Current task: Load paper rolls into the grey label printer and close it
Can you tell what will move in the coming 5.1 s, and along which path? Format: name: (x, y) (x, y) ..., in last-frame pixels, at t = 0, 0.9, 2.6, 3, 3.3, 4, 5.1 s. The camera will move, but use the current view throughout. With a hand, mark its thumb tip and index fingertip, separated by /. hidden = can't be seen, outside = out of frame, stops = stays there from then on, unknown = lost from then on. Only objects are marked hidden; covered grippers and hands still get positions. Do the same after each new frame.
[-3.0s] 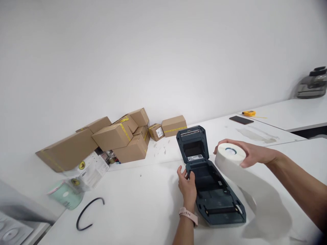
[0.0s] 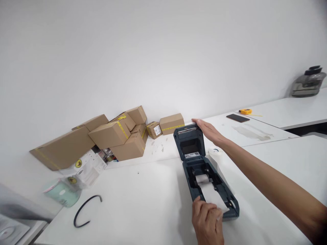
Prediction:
small white paper roll: (202, 180) (202, 180) (202, 180) (202, 180) (202, 180) (202, 180) (244, 171)
left hand: (215, 211)/(225, 213) (208, 225)/(205, 214) (187, 209)/(191, 208) (189, 197)/(185, 184) (180, 168)/(178, 162) (191, 168)/(185, 162) (190, 168)/(182, 159)
right hand: (197, 120)/(191, 120) (228, 205)/(217, 193) (218, 198)/(209, 189) (236, 195)/(227, 176) (216, 155)/(211, 141) (204, 134)/(202, 128) (246, 175)/(238, 167)

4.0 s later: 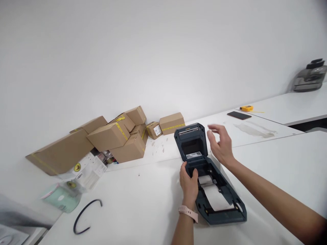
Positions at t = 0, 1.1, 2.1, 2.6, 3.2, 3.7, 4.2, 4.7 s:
large white label roll: (219, 153) (219, 153) (209, 167) (204, 174) (203, 178) (205, 176) (205, 176) hidden
small white paper roll: (205, 180) (250, 171) (234, 173) stops
left hand: (194, 169)/(187, 163) (192, 169)/(184, 160) (190, 169)/(184, 161) (189, 169)/(180, 162) (189, 169)/(183, 162) (189, 169)/(191, 166) (236, 231)/(238, 215) (233, 234)/(242, 230)
right hand: (206, 133)/(204, 127) (252, 175)/(243, 167) unknown

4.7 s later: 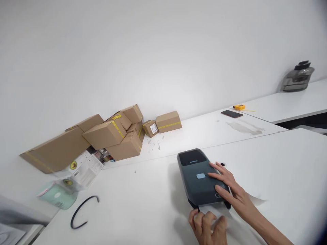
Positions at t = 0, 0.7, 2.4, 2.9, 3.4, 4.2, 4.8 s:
left hand: (217, 220)/(225, 217) (196, 211)/(200, 194) unknown
right hand: (216, 187)/(208, 176) (221, 186)/(216, 171) (210, 193)/(201, 186) (232, 189)/(223, 174) (225, 187)/(215, 168) (187, 122)/(187, 117) (199, 182)/(185, 166)

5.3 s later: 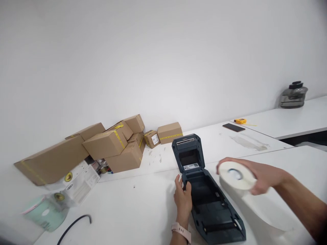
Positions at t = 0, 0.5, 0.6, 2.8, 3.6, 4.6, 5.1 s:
grey label printer: (206, 195) (206, 195) (206, 195) (206, 195) (213, 197) (210, 202) (209, 201)
large white label roll: (236, 182) (248, 175) (249, 175) (240, 175) stops
left hand: (188, 182)/(180, 176) (188, 182)/(181, 176) (188, 182)/(182, 176) (205, 215)/(203, 196) (218, 242)/outside outside/(213, 225) (220, 242)/outside

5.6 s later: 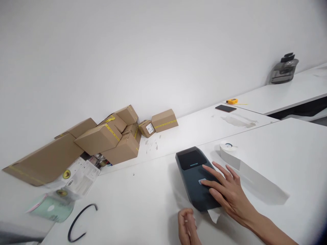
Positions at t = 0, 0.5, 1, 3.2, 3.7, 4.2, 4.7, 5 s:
large white label roll: (228, 151) (228, 151) (228, 151) hidden (195, 169) stops
left hand: (187, 212)/(194, 215) (184, 196)/(188, 184) (184, 162)/(179, 158) (182, 163)/(177, 157) (180, 164)/(174, 158) (181, 163)/(176, 158) (181, 163)/(178, 158) (182, 162)/(179, 157)
right hand: (210, 189)/(200, 184) (227, 179)/(218, 163) (194, 135)/(192, 127) unknown

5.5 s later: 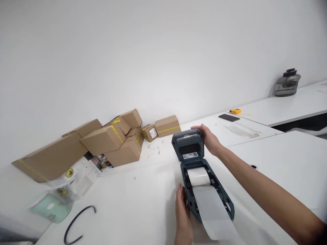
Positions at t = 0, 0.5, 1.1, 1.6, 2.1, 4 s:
right hand: (201, 124)/(191, 129) (219, 186)/(219, 171) (220, 188)/(219, 173) (228, 201)/(213, 189) (213, 198)/(203, 190) unknown

